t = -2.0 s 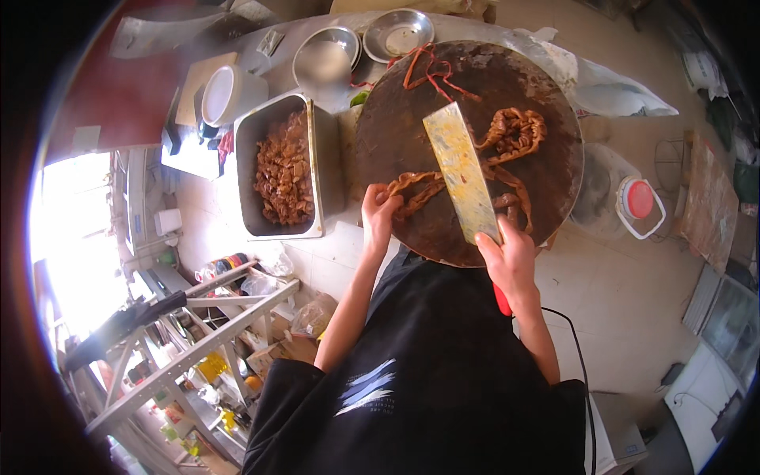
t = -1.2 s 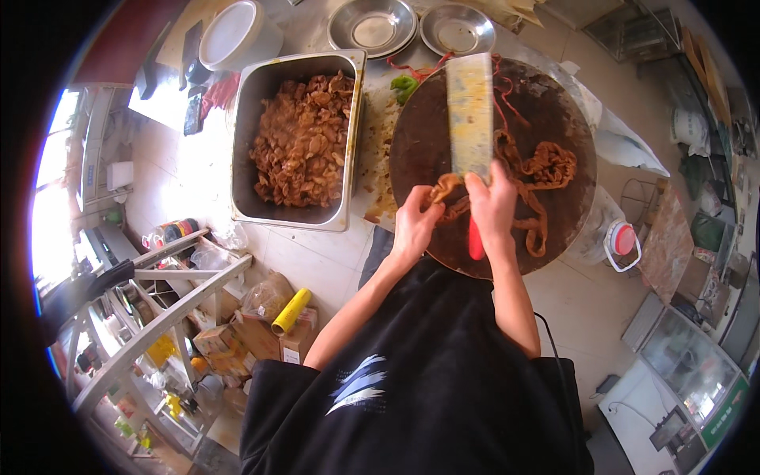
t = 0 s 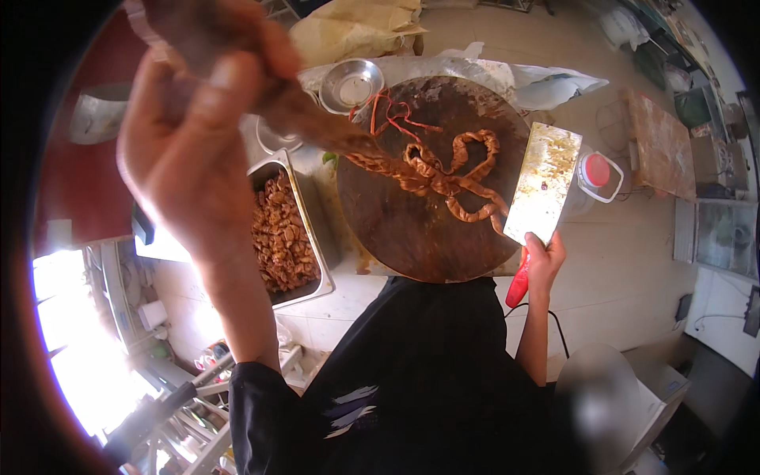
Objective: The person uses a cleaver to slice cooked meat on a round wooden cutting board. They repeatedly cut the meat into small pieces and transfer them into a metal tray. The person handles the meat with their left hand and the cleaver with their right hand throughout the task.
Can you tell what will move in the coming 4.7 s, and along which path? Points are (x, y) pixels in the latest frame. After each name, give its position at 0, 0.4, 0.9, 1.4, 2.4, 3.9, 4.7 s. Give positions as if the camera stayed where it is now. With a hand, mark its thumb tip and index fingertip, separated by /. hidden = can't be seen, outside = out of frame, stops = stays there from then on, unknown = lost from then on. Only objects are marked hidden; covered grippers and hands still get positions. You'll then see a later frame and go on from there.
cleaver with red handle: (541, 190) (536, 204) (547, 219) (544, 231) (528, 243) (379, 226) (492, 214)
thick strip of cooked intestine: (315, 125) (230, 159) (401, 244) (404, 235) (422, 224) (403, 225) (422, 226)
right hand: (528, 232)/(533, 221) (527, 243)/(531, 228) (536, 255)/(538, 251) (531, 265)/(533, 263) (517, 284)/(520, 287) (415, 233)/(415, 226) (508, 255)/(516, 255)

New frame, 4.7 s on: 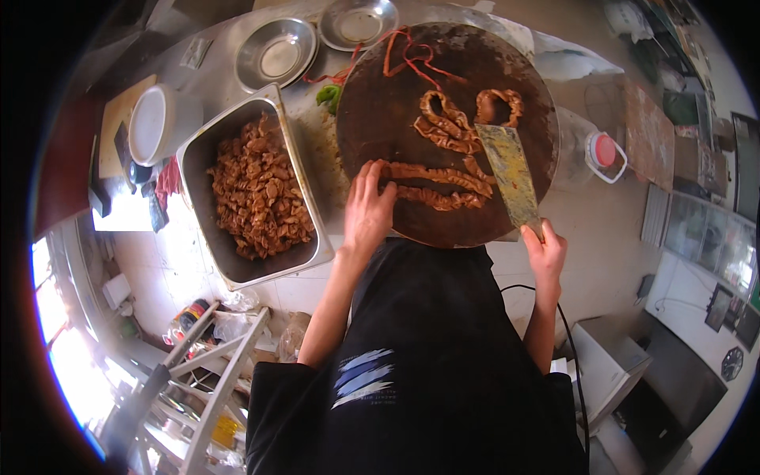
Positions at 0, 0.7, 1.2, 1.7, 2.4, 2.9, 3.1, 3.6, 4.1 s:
cleaver with red handle: (512, 180) (495, 204) (513, 209) (494, 205) (470, 210) (468, 212) (470, 227) (468, 206) (466, 212)
thick strip of cooked intestine: (435, 185) (411, 181) (417, 180) (415, 179) (407, 183) (406, 182) (407, 183) (407, 181) (443, 187)
left hand: (388, 196)/(391, 187) (454, 206)/(466, 178) (450, 203)/(456, 192) (456, 205)/(465, 183) (449, 202)/(459, 181) (447, 202)/(458, 182) (448, 203)/(459, 185) (443, 207)/(455, 181) (433, 206)/(443, 176)
right hand: (525, 226)/(533, 226) (504, 251)/(513, 248) (513, 252)/(520, 254) (495, 252)/(504, 254) (475, 262)/(481, 264) (473, 265)/(479, 264) (476, 273)/(481, 271) (474, 257)/(482, 253) (472, 265)/(481, 261)

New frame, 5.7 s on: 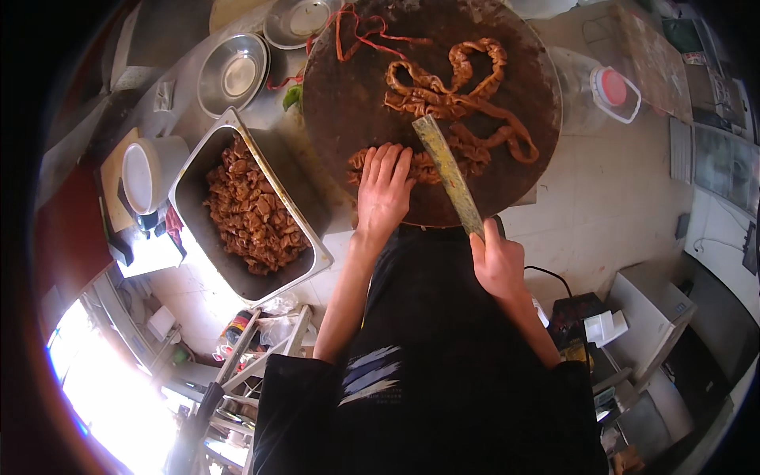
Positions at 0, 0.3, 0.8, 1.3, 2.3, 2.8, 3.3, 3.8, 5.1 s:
cleaver with red handle: (452, 180) (446, 180) (445, 182) (434, 166) (420, 172) (419, 164) (404, 170) (395, 162) (383, 163)
left hand: (408, 181)/(410, 150) (410, 180)/(412, 151) (409, 178)/(411, 151) (409, 179)/(412, 151) (396, 179)/(394, 151) (393, 182)/(388, 152) (386, 185)/(376, 155) (386, 183)/(376, 156) (375, 188)/(363, 164)
right hand: (473, 236)/(482, 226) (469, 234)/(474, 228) (466, 237)/(474, 227) (458, 219)/(463, 210) (448, 230)/(452, 220) (442, 217)/(451, 203) (434, 225)/(439, 215) (425, 213)/(429, 202) (409, 215)/(416, 197)

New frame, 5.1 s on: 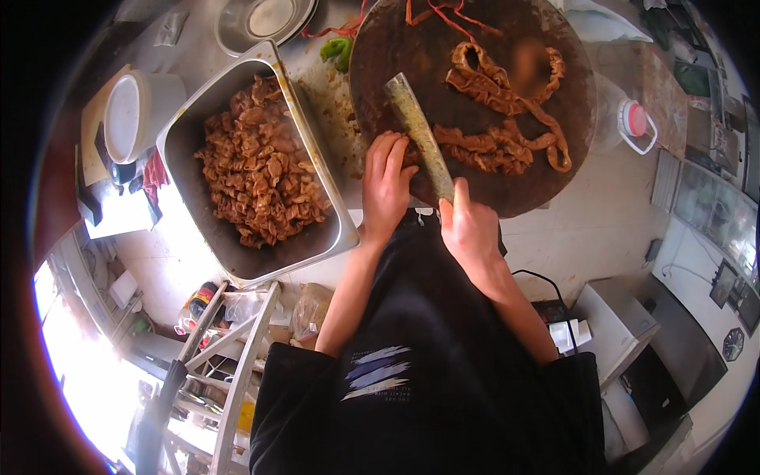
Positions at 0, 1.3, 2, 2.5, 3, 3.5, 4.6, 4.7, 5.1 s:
cleaver with red handle: (424, 142) (444, 163) (465, 205) (468, 214) (451, 205) (529, 204) (528, 209) (527, 205) (517, 195)
thick strip of cooked intestine: (465, 147) (475, 152) (460, 150) (461, 148) (461, 147) (452, 148) (495, 147) (496, 146) (494, 138)
left hand: (407, 167)/(406, 139) (400, 167)/(395, 157) (410, 183)/(407, 174) (410, 189)/(413, 183) (410, 192)/(415, 182) (405, 168)/(402, 158) (471, 149)/(471, 123) (474, 150)/(475, 123) (491, 151)/(497, 125)
right hand: (442, 202)/(455, 185) (462, 221)/(475, 213) (486, 252)/(492, 244) (488, 261)/(496, 253) (474, 252)/(480, 247) (523, 252)/(528, 247) (521, 251)/(523, 247) (519, 249)/(521, 244) (512, 239)/(519, 235)

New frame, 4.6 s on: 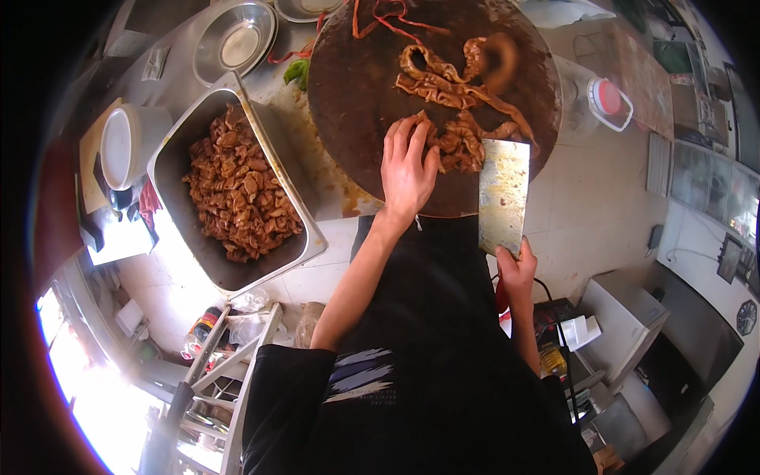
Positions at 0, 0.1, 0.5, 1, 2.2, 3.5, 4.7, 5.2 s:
cleaver with red handle: (503, 202) (502, 199) (489, 190) (496, 187) (481, 163) (494, 120) (545, 155) (538, 169)
thick strip of cooked intestine: (454, 142) (455, 141) (455, 135) (457, 142) (455, 118) (220, 199) hidden hidden
long strip of cooked intestine: (451, 80) (451, 80) (451, 80) (451, 80) (451, 80) (451, 80) (471, 68) (454, 78)
left hand: (431, 148)/(426, 122) (435, 148)/(430, 122) (452, 147)/(452, 120) (445, 141)/(445, 118) (456, 136)/(439, 97) (224, 216)/(212, 208) (447, 106)/(463, 81) (411, 136)/(417, 123)
right hand: (500, 246)/(502, 241) (498, 244)/(501, 239) (489, 234)/(496, 229) (498, 229)/(497, 216) (470, 221)/(471, 198) (509, 174)/(513, 168) (541, 200)/(543, 201) (532, 211)/(534, 211)

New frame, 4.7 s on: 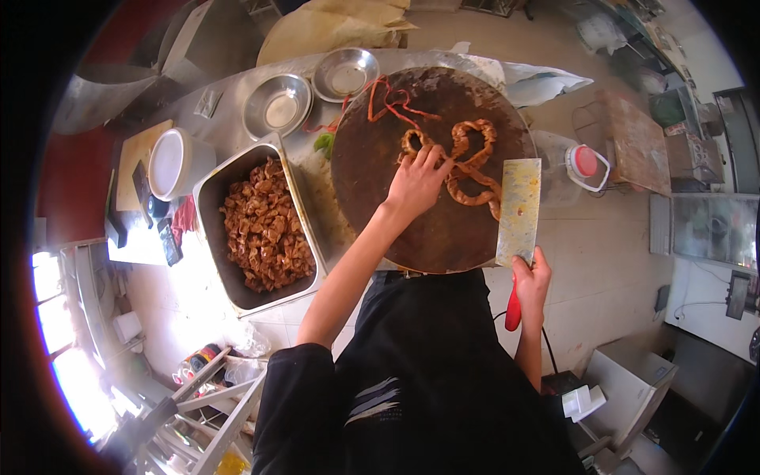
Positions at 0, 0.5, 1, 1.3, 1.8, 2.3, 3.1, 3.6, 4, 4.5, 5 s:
cleaver with red handle: (519, 217) (514, 231) (517, 224) (516, 219) (515, 215) (500, 211) (525, 206) (522, 211) (520, 211) stops
long strip of cooked intestine: (454, 147) (437, 157) (426, 169) (417, 172) (413, 163) (427, 160) (468, 151) (456, 156) (398, 171) (404, 169) (405, 167)
left hand: (434, 180)/(446, 159) (405, 204)/(410, 193) (366, 204)/(366, 191) (353, 192)/(355, 180) (437, 197)/(438, 190) (441, 184)/(443, 179) (475, 9)/(477, 17) (412, 71)/(415, 76) (319, 148)/(324, 149) (344, 137)/(348, 136) (375, 191)/(378, 180)
right hand: (516, 258)/(518, 258) (510, 268)/(512, 269) (516, 263)/(519, 264) (517, 257)/(520, 259) (516, 254)/(516, 250) (507, 248)/(509, 250) (529, 243)/(528, 239) (527, 247)/(528, 248) (523, 246)/(527, 248) stops

